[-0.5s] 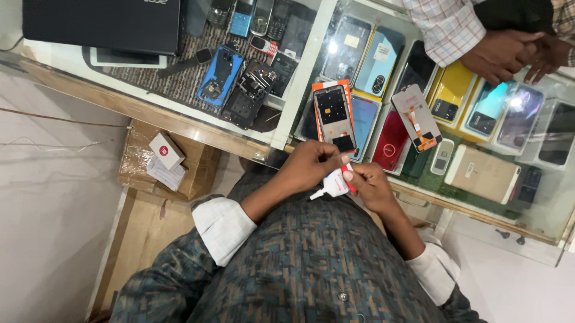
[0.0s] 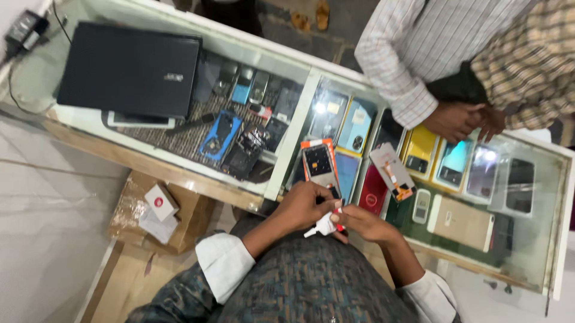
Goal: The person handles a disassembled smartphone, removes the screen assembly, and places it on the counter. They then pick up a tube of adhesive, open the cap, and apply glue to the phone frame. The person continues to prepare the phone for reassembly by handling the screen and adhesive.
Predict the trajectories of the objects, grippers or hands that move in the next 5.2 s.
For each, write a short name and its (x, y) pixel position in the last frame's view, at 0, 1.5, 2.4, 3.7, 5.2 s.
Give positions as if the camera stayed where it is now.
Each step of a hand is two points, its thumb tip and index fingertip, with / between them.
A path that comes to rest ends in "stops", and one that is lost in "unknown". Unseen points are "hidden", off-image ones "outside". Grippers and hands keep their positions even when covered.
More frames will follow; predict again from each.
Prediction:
white and red adhesive tube: (329, 223) (361, 202) (362, 209) (361, 195) (380, 207)
small white tube cap: (310, 232) (347, 192) hidden hidden hidden
left hand: (339, 203)/(331, 206) (344, 203)/(345, 186) (351, 212)/(342, 208) (348, 200)/(345, 189) (358, 192)/(357, 186)
right hand: (333, 215)/(335, 233) (367, 197)/(347, 202) (372, 205)/(352, 207) (369, 193)/(348, 199) (385, 212)/(370, 200)

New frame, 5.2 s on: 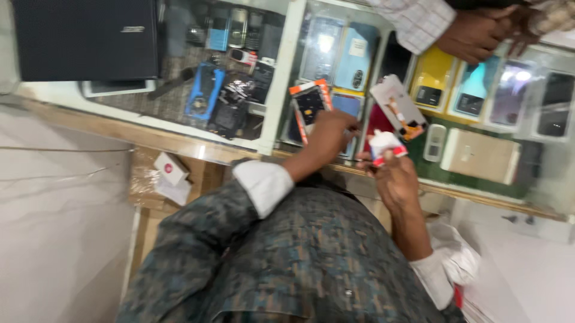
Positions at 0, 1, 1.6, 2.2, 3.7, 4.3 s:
white and red adhesive tube: (385, 146) (351, 134) (386, 132) (434, 186) (373, 196) (377, 198)
black and silver phone frame: (312, 111) (312, 117) (310, 121) (313, 182) (305, 215) (305, 216)
left hand: (359, 133)/(358, 126) (310, 111)/(299, 87) (311, 108)/(308, 97) (328, 160)/(333, 146) (335, 186)/(344, 168) (328, 187)/(343, 165)
right hand: (391, 151)/(374, 140) (348, 126)/(338, 115) (388, 137)/(377, 122) (458, 197)/(425, 196) (359, 195)/(369, 180) (363, 198)/(372, 185)

